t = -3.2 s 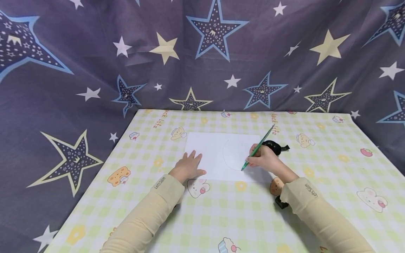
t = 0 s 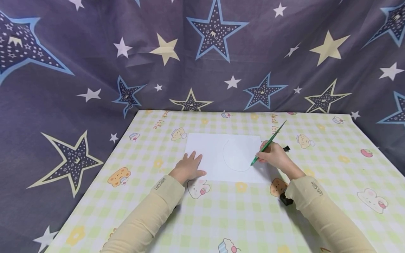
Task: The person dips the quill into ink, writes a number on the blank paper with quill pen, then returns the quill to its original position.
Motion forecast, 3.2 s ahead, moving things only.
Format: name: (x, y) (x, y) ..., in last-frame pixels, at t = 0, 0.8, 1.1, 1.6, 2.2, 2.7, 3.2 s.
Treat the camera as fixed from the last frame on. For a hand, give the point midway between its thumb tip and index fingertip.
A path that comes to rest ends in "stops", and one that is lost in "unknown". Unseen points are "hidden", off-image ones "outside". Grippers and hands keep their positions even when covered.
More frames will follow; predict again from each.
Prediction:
right hand: (253, 153) (254, 150) (254, 149) (254, 148) (253, 146) (252, 144) (251, 143)

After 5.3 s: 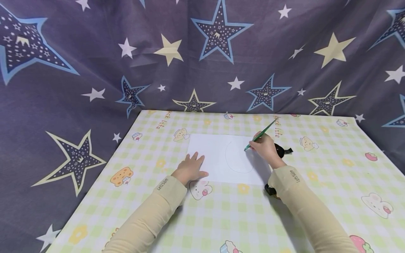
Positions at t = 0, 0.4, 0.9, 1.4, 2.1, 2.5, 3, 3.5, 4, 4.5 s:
green quill pen: (261, 134) (260, 134) (258, 133) (256, 134) (253, 133) (252, 133) (250, 134) (248, 134) (246, 134) (244, 134)
right hand: (247, 141) (246, 141) (244, 141) (242, 140) (240, 140) (238, 140) (237, 141) (235, 141) (233, 142) (231, 142)

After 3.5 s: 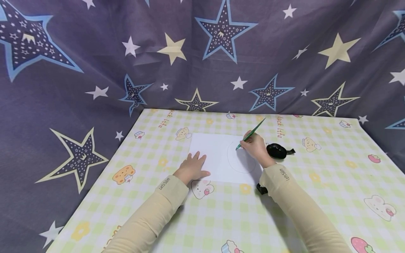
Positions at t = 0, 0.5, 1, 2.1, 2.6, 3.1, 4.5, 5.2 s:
green quill pen: (251, 134) (249, 134) (247, 134) (243, 136) (242, 138) (242, 138) (283, 128) (296, 128)
right hand: (238, 141) (235, 142) (234, 142) (230, 145) (229, 146) (229, 145) (264, 135) (275, 135)

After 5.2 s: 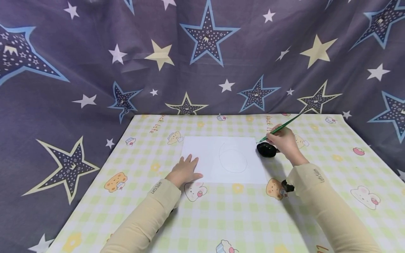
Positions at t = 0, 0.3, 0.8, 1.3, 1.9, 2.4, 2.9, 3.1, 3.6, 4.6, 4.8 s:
green quill pen: (282, 126) (286, 128) (292, 129) (294, 131) (284, 139) (284, 150) (284, 157) (286, 159) (286, 165) (285, 169) (285, 169)
right hand: (263, 134) (267, 134) (274, 136) (277, 137) (278, 135) (275, 139) (277, 141) (276, 146) (274, 153) (273, 159) (273, 159)

